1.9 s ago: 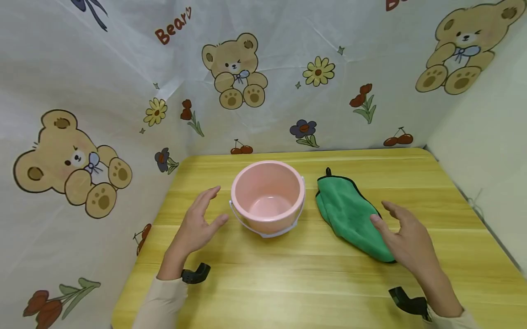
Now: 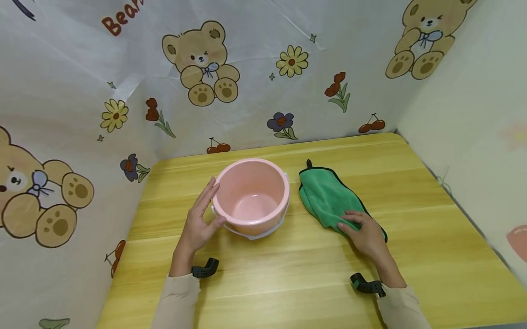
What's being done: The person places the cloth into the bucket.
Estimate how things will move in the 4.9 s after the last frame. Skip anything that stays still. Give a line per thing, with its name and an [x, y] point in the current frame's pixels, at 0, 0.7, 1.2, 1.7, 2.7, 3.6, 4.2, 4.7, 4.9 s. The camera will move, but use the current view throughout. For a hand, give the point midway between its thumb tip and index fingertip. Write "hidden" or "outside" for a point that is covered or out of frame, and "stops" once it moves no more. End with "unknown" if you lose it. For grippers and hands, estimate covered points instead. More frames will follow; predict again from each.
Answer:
green cloth with black trim: [336, 203] [330, 201] [329, 199] [326, 179] [273, 149] [257, 168] [251, 192] [244, 199] [244, 202]
right hand: [345, 222] [349, 204] [349, 189] [347, 155] [291, 117] [275, 134] [257, 165] [242, 180] [241, 186]

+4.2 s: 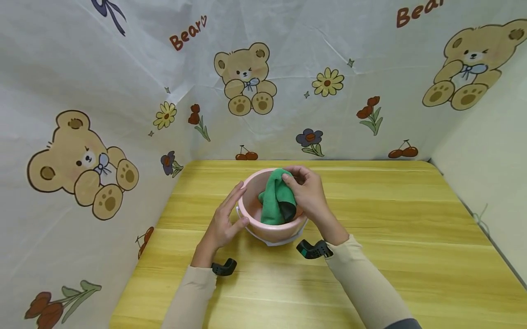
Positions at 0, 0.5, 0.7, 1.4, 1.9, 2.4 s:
green cloth with black trim: [278, 197] [270, 204] [269, 208] [266, 213] stops
right hand: [286, 173] [269, 186] [267, 192] [265, 205] [264, 199] [260, 191]

